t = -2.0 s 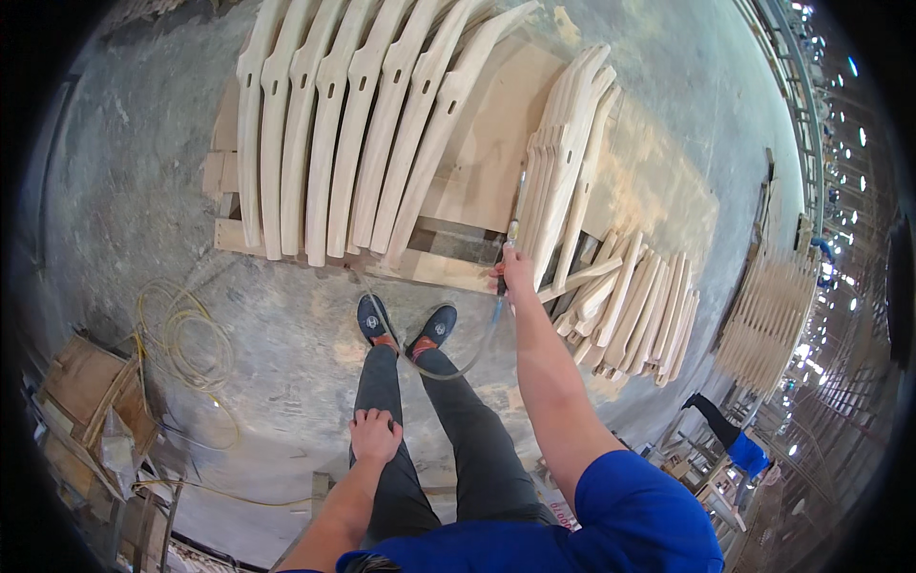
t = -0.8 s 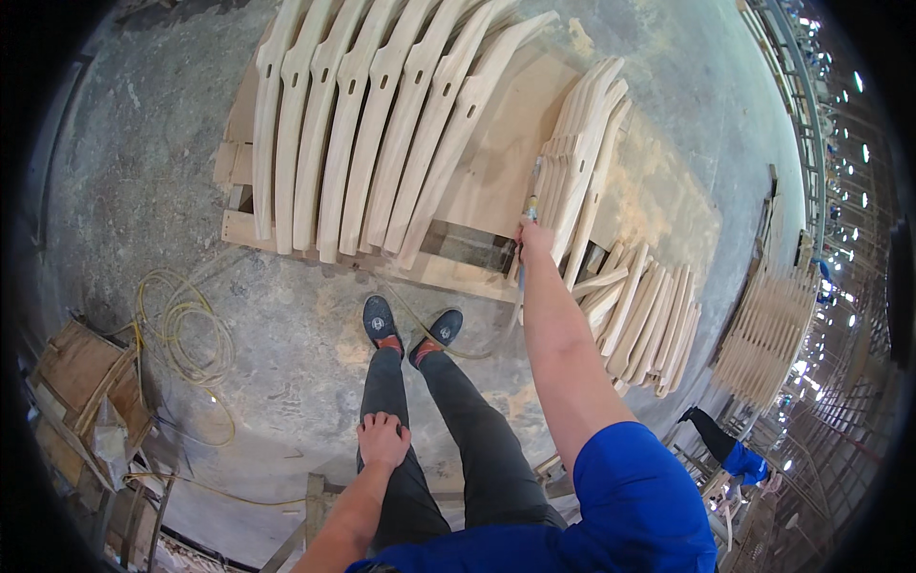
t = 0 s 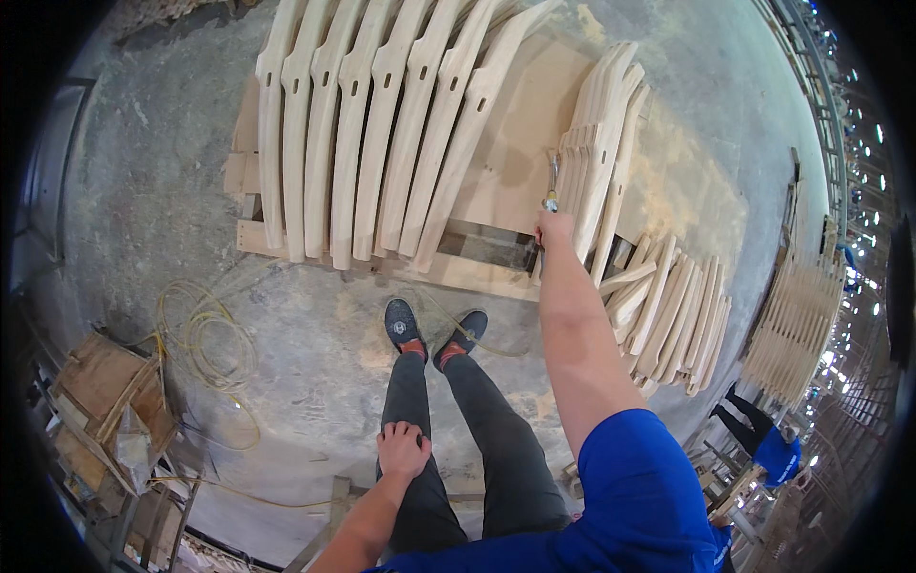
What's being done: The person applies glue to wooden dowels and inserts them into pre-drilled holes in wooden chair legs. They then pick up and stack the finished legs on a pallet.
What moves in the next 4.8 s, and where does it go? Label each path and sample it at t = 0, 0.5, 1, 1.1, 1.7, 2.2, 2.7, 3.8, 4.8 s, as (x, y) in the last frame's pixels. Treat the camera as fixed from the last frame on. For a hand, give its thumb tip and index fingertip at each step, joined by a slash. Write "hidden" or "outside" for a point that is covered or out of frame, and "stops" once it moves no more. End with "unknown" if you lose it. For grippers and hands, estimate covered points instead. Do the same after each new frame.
air blow gun with red trigger: (551, 201) (548, 193) (551, 192) (551, 190) (552, 190) (565, 199) (555, 209) (563, 236) (583, 198)
tall stack of curved wooden chair legs: (578, 143) (578, 143) (578, 143) (578, 143) (578, 143) (578, 143) (578, 143) (578, 143) (563, 191)
left hand: (424, 440)/(418, 436) (424, 443)/(418, 439) (423, 440)/(418, 436) (423, 440)/(418, 436) (422, 443)/(417, 438) (421, 438)/(415, 434) (420, 437)/(414, 432) (424, 416)/(417, 411) (514, 228)/(522, 241)
right hand: (542, 211)/(540, 220) (538, 199)/(537, 209) (542, 197)/(543, 209) (542, 195)/(543, 208) (543, 196)/(543, 207) (551, 205)/(554, 217) (545, 211)/(545, 223) (548, 248)/(555, 256) (573, 196)/(563, 197)

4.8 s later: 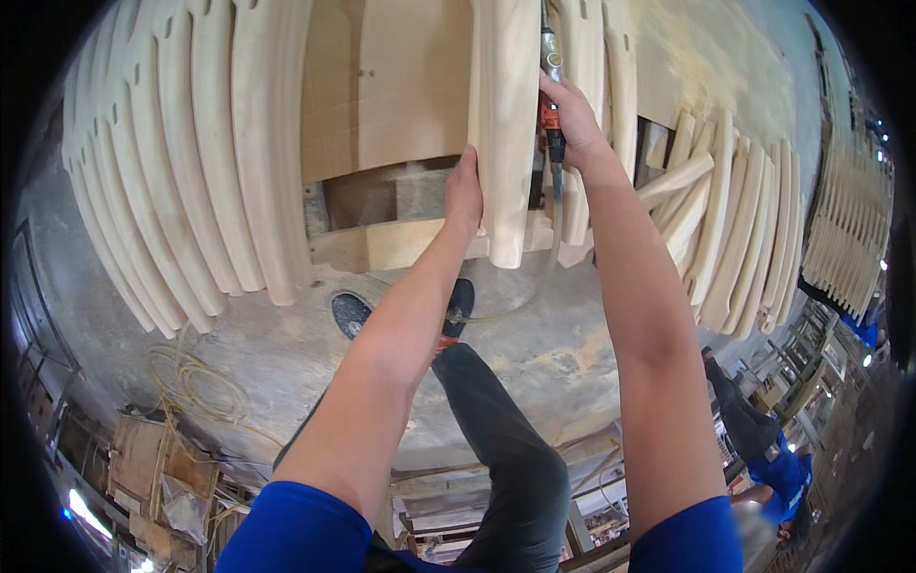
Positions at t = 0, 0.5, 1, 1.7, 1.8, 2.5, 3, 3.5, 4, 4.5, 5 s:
air blow gun with red trigger: (551, 60) (396, 71) (367, 85) (542, 100) (503, 134) (547, 65) (537, 81) (536, 58) (531, 66) (555, 138) (673, 151)
tall stack of curved wooden chair legs: (508, 57) (342, 58) (303, 59) (292, 30) stops
left hand: (454, 144)/(482, 157) (355, 223)/(381, 217) (392, 423)/(391, 405) (399, 490)/(388, 477) (397, 488)/(386, 476) (398, 489)/(388, 478) (396, 486)/(387, 475) (392, 487)/(384, 476) (388, 486)/(380, 476) (387, 485)/(370, 471) (537, 310)/(485, 269)
right hand: (530, 60)/(513, 69) (372, 94)/(378, 103) (344, 107)/(360, 115) (516, 179)/(511, 187) (512, 173)/(515, 185) (524, 88)/(537, 102) (512, 102)/(525, 110) (515, 74)/(523, 90) (510, 80)/(517, 96) (527, 166)/(535, 181) (651, 164)/(643, 170)

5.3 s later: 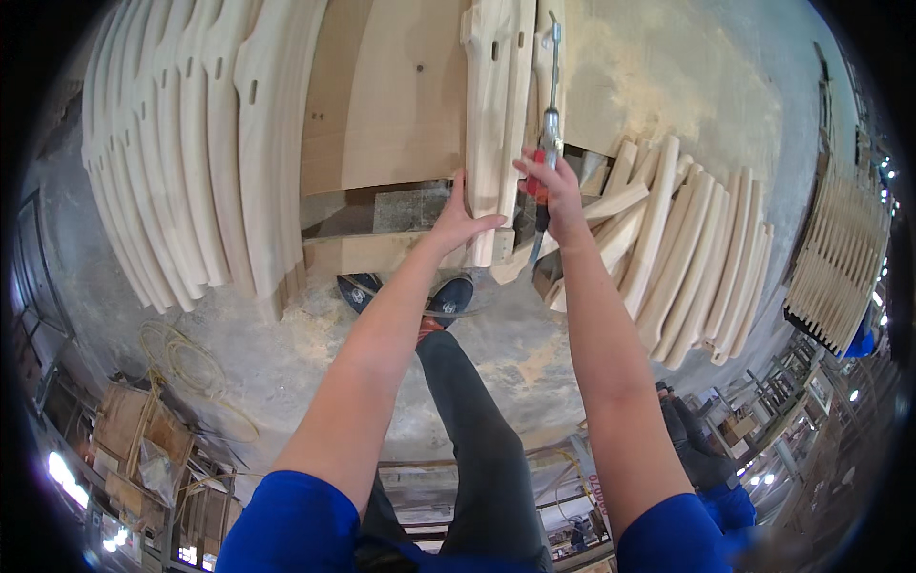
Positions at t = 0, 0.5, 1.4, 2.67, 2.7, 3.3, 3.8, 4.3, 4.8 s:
air blow gun with red trigger: (550, 132) (490, 156) (505, 107) (526, 126) (520, 128) (523, 123) (572, 219) (647, 223) (674, 177)
bunch of three curved wooden chair legs: (490, 64) (458, 57) (344, 105) (357, 106) stops
left hand: (501, 217)/(459, 166) (450, 254)/(398, 209) (351, 269)/(357, 251) (373, 450)/(360, 431) (373, 449)/(360, 431) (375, 444)/(364, 429) stops
right hand: (530, 155)/(528, 149) (481, 169)/(474, 173) (492, 130)/(501, 144) (516, 143)/(530, 162) (513, 143)/(526, 161) (508, 134)/(512, 152) (558, 234)/(571, 246) (642, 239)/(642, 255) (673, 186)/(665, 205)

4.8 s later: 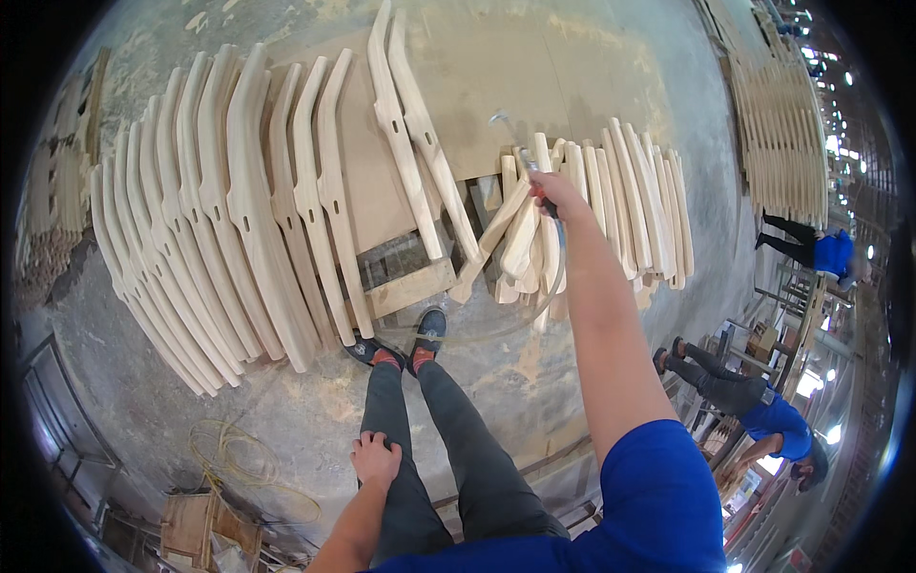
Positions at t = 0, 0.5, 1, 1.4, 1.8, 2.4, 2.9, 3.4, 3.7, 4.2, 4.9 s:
air blow gun with red trigger: (530, 165) (619, 132) (488, 208) (389, 185) (472, 202) (470, 350) (463, 365) (484, 409) (461, 411) (403, 387) (441, 408)
right hand: (532, 171)/(534, 187) (607, 132)/(596, 146) (478, 215)/(479, 231) (378, 217)/(387, 232) (451, 215)/(455, 236) (473, 344)/(493, 352) (477, 366)/(489, 382) (493, 408)/(494, 430) (457, 411)/(461, 430) (408, 400)/(410, 412) (439, 414)/(445, 433)

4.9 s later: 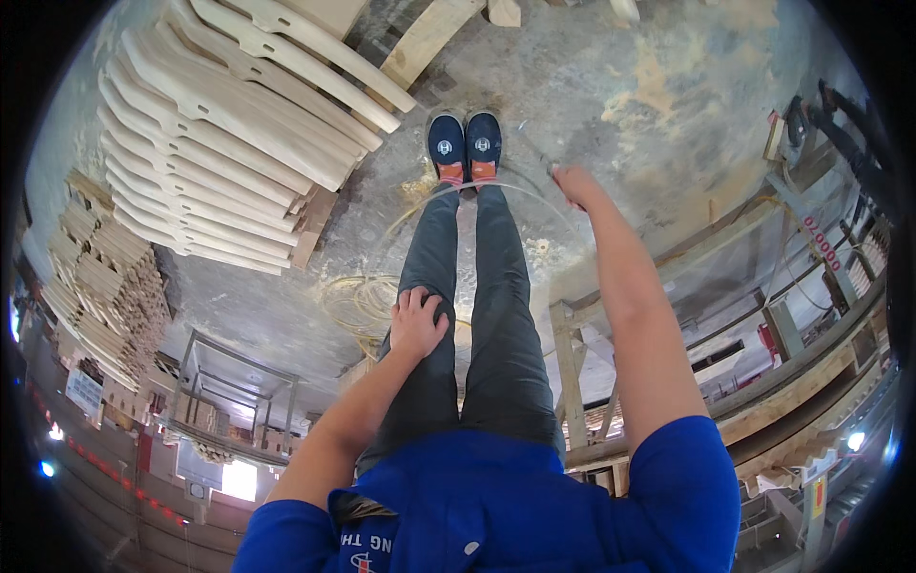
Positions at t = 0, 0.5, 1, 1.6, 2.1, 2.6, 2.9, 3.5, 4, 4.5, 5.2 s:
air blow gun with red trigger: (552, 169) (523, 193) (653, 379) (718, 481) (707, 352) (509, 120) (350, 51) (207, 216) stops
bunch of three curved wooden chair legs: (266, 50) (266, 50) (266, 50) (266, 50) (266, 50) (266, 50) (266, 50) (266, 50) (272, 58) (281, 52) (281, 34)
pair of curved wooden chair legs: outside outside outside outside outside outside outside outside outside outside (296, 1)
left hand: (443, 317)/(438, 299) (431, 301)/(423, 280) (383, 291)/(382, 280) (395, 303)/(393, 291) (385, 309)/(385, 299) (361, 254)/(356, 242) (347, 174)/(367, 158) (199, 267)/(190, 271) (354, 104)/(328, 120) (348, 91)/(336, 107) (335, 78)/(338, 89)
right hand: (544, 175)/(562, 200) (519, 211)/(537, 233) (669, 379)/(693, 388) (732, 523)/(740, 518) (734, 359)/(745, 380) (473, 103)/(485, 136) (300, 68)/(308, 96) (341, 27)/(343, 8) outside (381, 13)/outside (360, 34)/(379, 31)

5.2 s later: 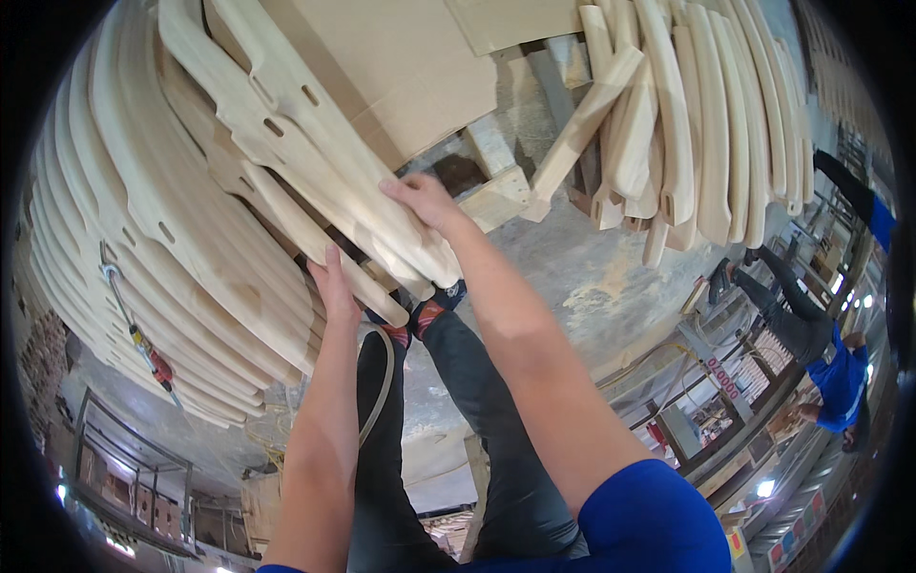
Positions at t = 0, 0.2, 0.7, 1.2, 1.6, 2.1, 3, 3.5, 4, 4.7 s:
bunch of three curved wooden chair legs: (268, 150) (235, 148) (328, 474) outside (755, 563) outside (726, 552) (737, 549) hidden hidden
pair of curved wooden chair legs: (305, 107) (282, 118) (415, 435) outside (751, 557) outside (717, 558) (744, 542) hidden hidden
left hand: (322, 245)/(311, 244) (309, 257)/(298, 245) (379, 501)/(395, 438) outside (734, 565)/(734, 543) (729, 545)/(736, 531) (730, 504)/(732, 496) (694, 439)/(686, 418) (667, 391)/(637, 373) (548, 151)/(506, 116)
right hand: (371, 199)/(381, 189) (343, 253)/(345, 220) (444, 558)/(438, 422) outside outside/(747, 546) (725, 559)/(721, 551) (728, 533)/(725, 536) (737, 522)/(748, 504) (720, 458)/(715, 432) (628, 374)/(613, 372)

